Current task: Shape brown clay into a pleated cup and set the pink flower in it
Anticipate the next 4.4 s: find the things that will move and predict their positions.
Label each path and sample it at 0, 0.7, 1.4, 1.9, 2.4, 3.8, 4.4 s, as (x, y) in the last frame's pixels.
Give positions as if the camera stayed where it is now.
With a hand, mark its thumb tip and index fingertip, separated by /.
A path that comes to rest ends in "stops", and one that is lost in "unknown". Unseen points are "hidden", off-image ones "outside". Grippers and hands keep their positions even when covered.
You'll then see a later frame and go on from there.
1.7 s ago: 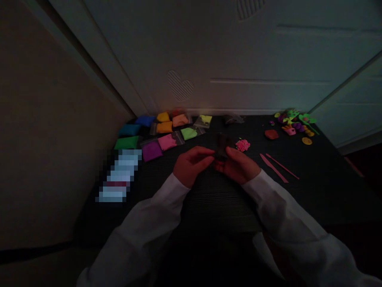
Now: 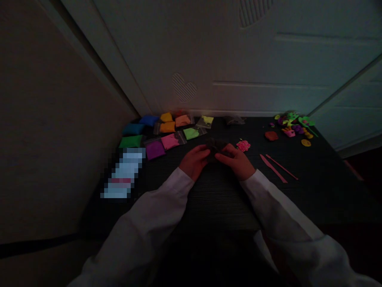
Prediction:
left hand: (210, 150)/(211, 145) (213, 160)/(212, 153) (212, 163)/(212, 157) (213, 162)/(211, 158) (205, 158)/(209, 152) (208, 147)/(208, 147) (213, 156)/(213, 152)
right hand: (215, 156)/(213, 152) (215, 160)/(214, 154) (216, 163)/(213, 156) (215, 162)/(213, 156) (218, 164)/(215, 156) (213, 163)/(211, 156) (214, 160)/(213, 152)

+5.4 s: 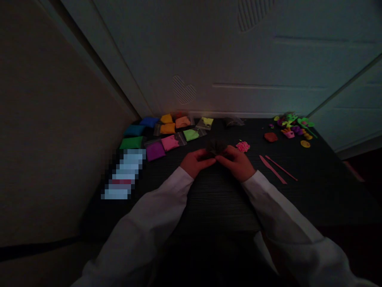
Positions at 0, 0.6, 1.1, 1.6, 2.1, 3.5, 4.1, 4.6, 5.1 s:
brown pleated clay cup: (216, 148) (207, 148) (207, 151) (213, 155) (211, 157) (215, 158) (215, 158) (204, 146) (205, 145)
pink clay flower: (243, 147) (242, 147) (241, 144) (223, 150) (218, 153) (217, 155) (218, 156) (237, 144) (239, 150)
left hand: (217, 162)/(216, 153) (213, 157)/(211, 148) (211, 160)/(207, 151) (213, 161)/(213, 154) (214, 161)/(213, 153) (211, 163)/(212, 152) (211, 164)/(212, 153) (211, 154)/(210, 148) (207, 155)/(204, 149)
right hand: (216, 158)/(215, 154) (241, 143)/(244, 141) (237, 144)/(242, 140) (219, 153)/(222, 147) (220, 151)/(219, 147) (215, 164)/(215, 147) (216, 165)/(216, 149) (231, 148)/(237, 138) (232, 151)/(238, 141)

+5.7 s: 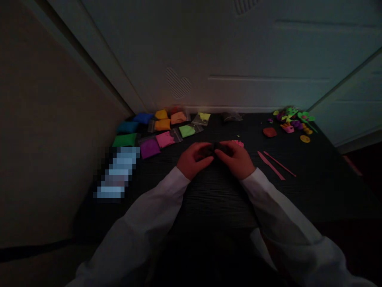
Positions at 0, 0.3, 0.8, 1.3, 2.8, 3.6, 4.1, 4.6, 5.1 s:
brown pleated clay cup: (213, 149) (212, 149) (212, 150) (212, 150) (213, 145) (215, 145) (208, 144) (207, 142) (211, 143)
pink clay flower: (239, 144) (239, 144) (239, 144) (239, 144) (239, 144) (239, 144) (239, 144) (236, 146) (228, 139)
left hand: (213, 159)/(212, 145) (212, 155)/(210, 148) (211, 152)/(210, 147) (211, 152)/(210, 148) (214, 155)/(206, 137) (207, 155)/(207, 138) (207, 150)/(206, 142) stops
right hand: (216, 152)/(215, 146) (213, 154)/(212, 148) (214, 152)/(213, 147) (213, 154)/(213, 149) (213, 149)/(213, 143) (221, 143)/(215, 143) (240, 133)/(238, 132) (233, 151)/(236, 138) (227, 148)/(232, 126)

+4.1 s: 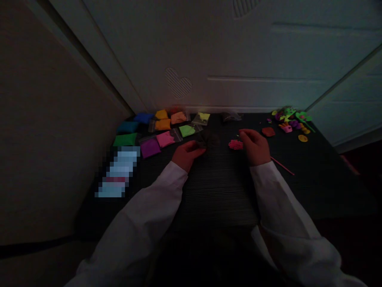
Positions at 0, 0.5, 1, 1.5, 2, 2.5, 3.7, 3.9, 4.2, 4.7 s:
brown pleated clay cup: (208, 143) (207, 142) (211, 143) (210, 149) (209, 146) (203, 141) (213, 148) (214, 147) (223, 144) (224, 143)
pink clay flower: (236, 144) (236, 145) (228, 138) (217, 145) (209, 140) (204, 134) (213, 142) (215, 142) (222, 137) (223, 135)
left hand: (207, 150)/(206, 141) (206, 151)/(203, 140) (207, 152)/(204, 141) (212, 156)/(209, 144) (210, 152)/(207, 141) (206, 147)/(204, 138) (211, 153)/(209, 146) (212, 155)/(210, 146) (202, 144)/(202, 141) (207, 150)/(207, 144)
right hand: (239, 133)/(237, 132) (233, 150)/(235, 137) (227, 147)/(232, 126) (217, 156)/(217, 136) (222, 149)/(224, 129) (222, 146)/(220, 141) (213, 154)/(212, 147) (213, 155)/(212, 145) (218, 150)/(216, 141) (219, 149)/(217, 141)

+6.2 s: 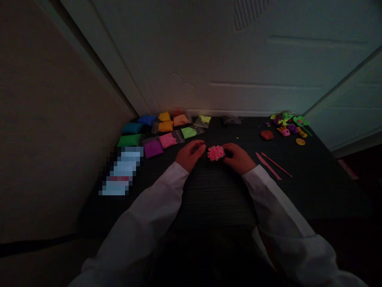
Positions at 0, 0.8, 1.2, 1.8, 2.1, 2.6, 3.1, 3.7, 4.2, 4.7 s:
pink clay flower: (215, 152) (217, 157) (218, 156) (217, 156) (218, 153) (244, 139) stops
left hand: (206, 148)/(206, 143) (211, 167)/(213, 151) (211, 165)/(213, 155) (213, 166)/(213, 155) (213, 166)/(213, 155) (212, 163)/(212, 152) (213, 164)/(213, 156) stops
right hand: (218, 155)/(217, 150) (218, 166)/(214, 145) (219, 168)/(213, 146) (220, 169)/(216, 147) (220, 166)/(217, 146) (241, 144)/(247, 136) (227, 146)/(225, 145) (221, 152)/(222, 152) stops

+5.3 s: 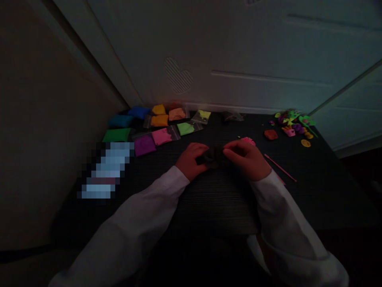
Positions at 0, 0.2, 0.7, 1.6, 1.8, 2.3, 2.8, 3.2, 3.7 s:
brown pleated clay cup: (215, 157) (214, 157) (215, 151) (212, 144) (212, 142) (215, 144) (216, 141) (212, 149) (212, 152)
left hand: (212, 165)/(212, 154) (213, 165)/(213, 155) (214, 164)/(213, 153) (212, 156)/(211, 146) (211, 155)/(211, 146) (211, 155)/(212, 148) (211, 151)/(213, 147) (209, 159)/(208, 154) (208, 162)/(208, 159)
right hand: (223, 151)/(224, 151) (222, 153)/(224, 152) (228, 145)/(227, 149) (214, 156)/(216, 152) (215, 155)/(216, 151) (214, 157)/(216, 155) (215, 153)/(216, 153) (213, 159)/(213, 156) (213, 161)/(212, 156)

